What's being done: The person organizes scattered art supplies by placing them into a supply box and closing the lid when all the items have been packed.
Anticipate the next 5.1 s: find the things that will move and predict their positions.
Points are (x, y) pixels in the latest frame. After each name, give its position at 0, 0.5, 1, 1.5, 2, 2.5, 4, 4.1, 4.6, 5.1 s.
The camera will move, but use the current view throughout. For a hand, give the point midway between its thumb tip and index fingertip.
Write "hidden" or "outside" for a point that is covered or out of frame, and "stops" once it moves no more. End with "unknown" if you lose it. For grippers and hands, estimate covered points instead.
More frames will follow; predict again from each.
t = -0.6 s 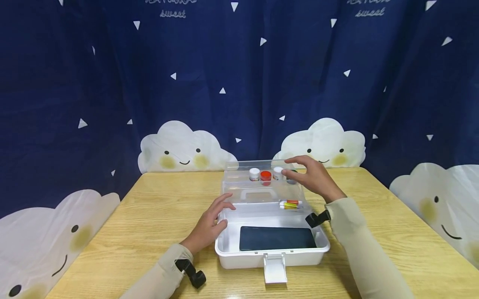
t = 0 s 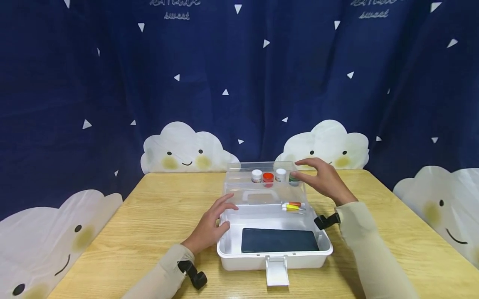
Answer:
left hand: (235, 215) (232, 202) (231, 181) (232, 170) (223, 169) (223, 175) (227, 185) stops
right hand: (296, 169) (299, 168) (301, 168) (303, 167) (309, 165) (318, 170) (302, 187) stops

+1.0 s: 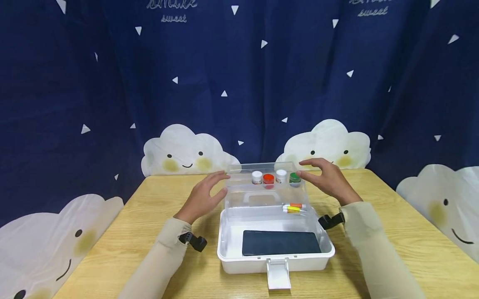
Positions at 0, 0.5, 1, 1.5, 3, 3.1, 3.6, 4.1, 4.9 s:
left hand: (230, 183) (232, 172) (222, 171) (222, 177) (227, 187) (228, 187) (227, 188) stops
right hand: (301, 168) (303, 168) (309, 166) (319, 170) (302, 187) stops

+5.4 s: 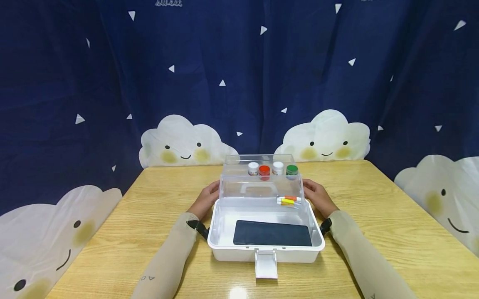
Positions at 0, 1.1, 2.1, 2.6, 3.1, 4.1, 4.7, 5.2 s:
white supply box with clear lid: (265, 220) (266, 219) (265, 216) (265, 213) stops
left hand: (227, 183) (227, 180) (222, 175) (222, 173) (224, 172) (223, 170) (220, 166) (217, 161)
right hand: (300, 182) (301, 178) (304, 172) (305, 168) (306, 166) (305, 167) (308, 160) (312, 155)

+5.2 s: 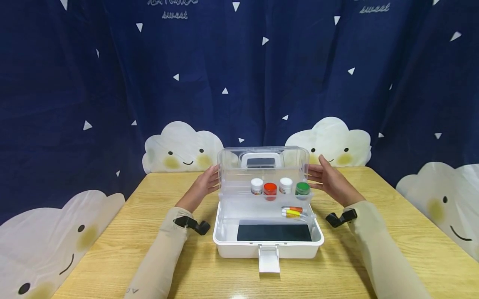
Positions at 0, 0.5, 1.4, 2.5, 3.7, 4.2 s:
white supply box with clear lid: (267, 214) (267, 215) (267, 216) (268, 218) (266, 205) (265, 199)
left hand: (219, 166) (219, 166) (222, 169) (226, 167) (228, 167) (229, 169)
right hand: (313, 161) (313, 161) (311, 168) (308, 168) stops

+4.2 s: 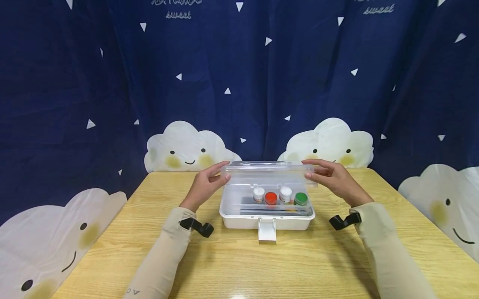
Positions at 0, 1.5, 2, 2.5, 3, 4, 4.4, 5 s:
left hand: (231, 169) (233, 176) (234, 180) (235, 181) (235, 183) (235, 188) stops
right hand: (307, 168) (305, 175) (306, 179) (305, 180) (304, 183) (304, 188) stops

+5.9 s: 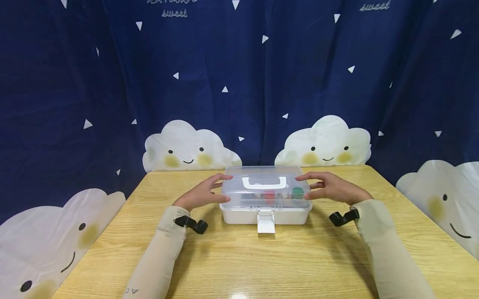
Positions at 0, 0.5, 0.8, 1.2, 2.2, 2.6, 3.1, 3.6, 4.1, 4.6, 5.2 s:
left hand: (233, 188) (235, 183) (244, 182) (255, 188) (260, 198) stops
right hand: (302, 187) (299, 183) (292, 183) (283, 191) (275, 200) stops

